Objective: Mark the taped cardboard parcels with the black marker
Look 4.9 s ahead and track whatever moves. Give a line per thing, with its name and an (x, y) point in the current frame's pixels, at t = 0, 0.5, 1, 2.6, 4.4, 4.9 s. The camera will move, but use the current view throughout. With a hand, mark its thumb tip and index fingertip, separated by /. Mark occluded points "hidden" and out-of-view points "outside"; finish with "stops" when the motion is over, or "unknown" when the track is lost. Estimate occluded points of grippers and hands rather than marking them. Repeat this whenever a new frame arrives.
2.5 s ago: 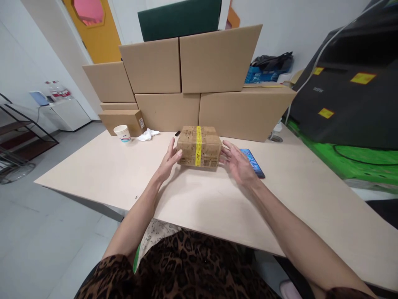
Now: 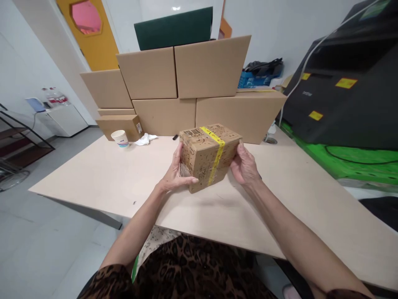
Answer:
left hand: (197, 181)/(182, 141) (172, 151)/(180, 141) (169, 149)/(176, 143) (171, 151)/(178, 143) (182, 158)/(174, 149) (182, 158)/(174, 148)
right hand: (238, 143)/(228, 140) (222, 151)/(212, 148) (223, 149)/(214, 151) (229, 147)/(222, 148) unknown

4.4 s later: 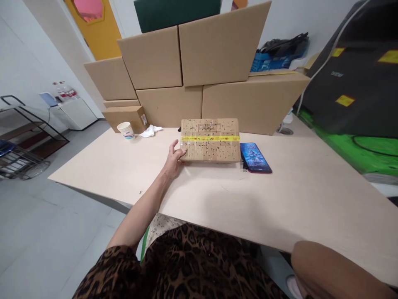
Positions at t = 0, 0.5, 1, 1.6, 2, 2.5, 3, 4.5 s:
small cardboard parcel with yellow tape: (210, 140) (209, 141) (210, 137) (212, 145) (211, 142) (214, 139) (215, 142) (191, 139)
black marker pen: (244, 164) (244, 164) (244, 164) hidden hidden hidden hidden (239, 151)
left hand: (185, 149)/(178, 140) (185, 149)/(178, 140) (183, 149)/(177, 139) (167, 140)/(186, 137) (168, 142)/(181, 135) (178, 147)/(182, 138) (171, 141)/(182, 152) (171, 142)/(167, 136)

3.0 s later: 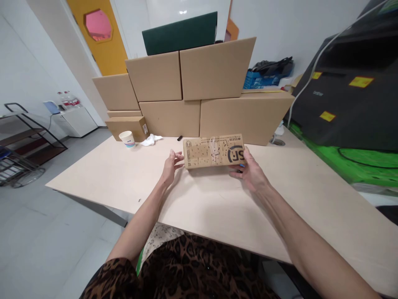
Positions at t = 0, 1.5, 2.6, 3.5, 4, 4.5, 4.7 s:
small cardboard parcel with yellow tape: (214, 151) (192, 149) (196, 152) (197, 153) (197, 154) (199, 153) (200, 153)
black marker pen: hidden (237, 161) (247, 139) (235, 148) (231, 154) (222, 158) (223, 166)
left hand: (172, 150)/(182, 160) (173, 150)/(168, 145) (178, 152)/(167, 148) (178, 153)/(168, 149) (179, 153)/(170, 149) stops
right hand: (244, 147)/(235, 152) (237, 166)/(237, 163) (244, 157)/(248, 144) (241, 136)/(237, 144) (208, 149)/(205, 157) (196, 159)/(198, 162) (199, 163)/(197, 165)

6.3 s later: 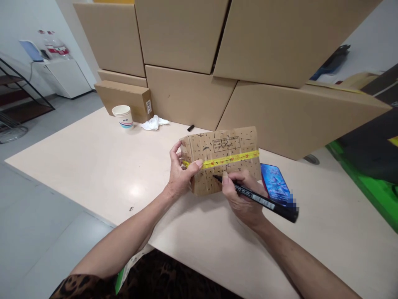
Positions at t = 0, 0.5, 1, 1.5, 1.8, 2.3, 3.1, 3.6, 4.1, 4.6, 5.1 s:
black marker pen: (257, 198) (261, 195) (266, 191) (285, 196) (287, 221) (269, 199) (282, 226) (273, 231) (237, 220) (241, 226) (241, 226)
left hand: (201, 161)/(181, 143) (201, 160)/(181, 143) (200, 160)/(181, 143) (200, 159)/(181, 142) (198, 152)/(181, 141) stops
right hand: (224, 175)/(228, 184) (228, 175)/(231, 185) (232, 172)/(235, 182) (241, 169)/(243, 178) (244, 193)/(243, 194) (232, 178)/(233, 183) (237, 196)/(235, 198) (235, 202)/(231, 202) (243, 207)/(229, 206) (267, 185)/(282, 178) (261, 184)/(285, 175)

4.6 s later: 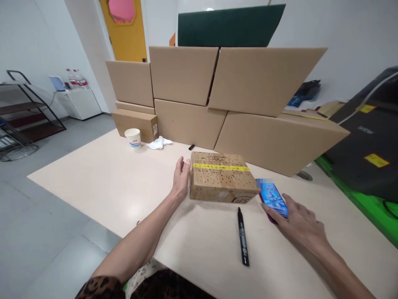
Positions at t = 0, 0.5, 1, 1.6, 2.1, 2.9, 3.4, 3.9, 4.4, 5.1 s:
smartphone with lit screen: (272, 199) (272, 199) (259, 197) (233, 190) (220, 186) (290, 185) (271, 193) stops
left hand: (188, 159)/(184, 156) (189, 165)/(179, 153) (202, 185)/(197, 169) (231, 210)/(229, 193) (220, 205)/(218, 187) (218, 212)/(217, 186) (217, 209)/(216, 188) (220, 213)/(218, 190) (214, 214)/(213, 192) (199, 191)/(195, 174)

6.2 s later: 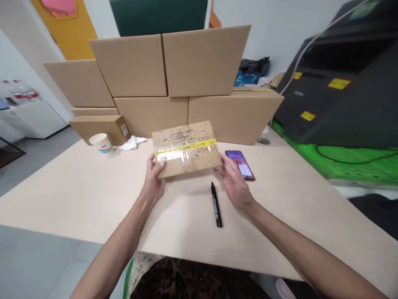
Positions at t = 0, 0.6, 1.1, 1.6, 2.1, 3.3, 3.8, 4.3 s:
small cardboard parcel with yellow tape: (186, 149) (182, 157) (175, 159) (172, 161) (179, 157) (193, 143) (192, 147) (184, 143)
black marker pen: (216, 205) (216, 205) (216, 205) (216, 205) (216, 205) (216, 205) (216, 205) (211, 170)
left hand: (164, 161)/(158, 152) (159, 159)/(158, 156) (156, 155)/(157, 153) (154, 158)/(153, 157) (158, 159)/(156, 159) (174, 173)/(166, 151) (157, 159)/(167, 157) (159, 161)/(168, 158)
right hand: (224, 164)/(216, 154) (220, 211)/(211, 188) (220, 214)/(207, 198) (221, 213)/(209, 197) (226, 199)/(220, 187) (238, 152)/(211, 149) (215, 173)/(212, 159) (208, 175)/(206, 164)

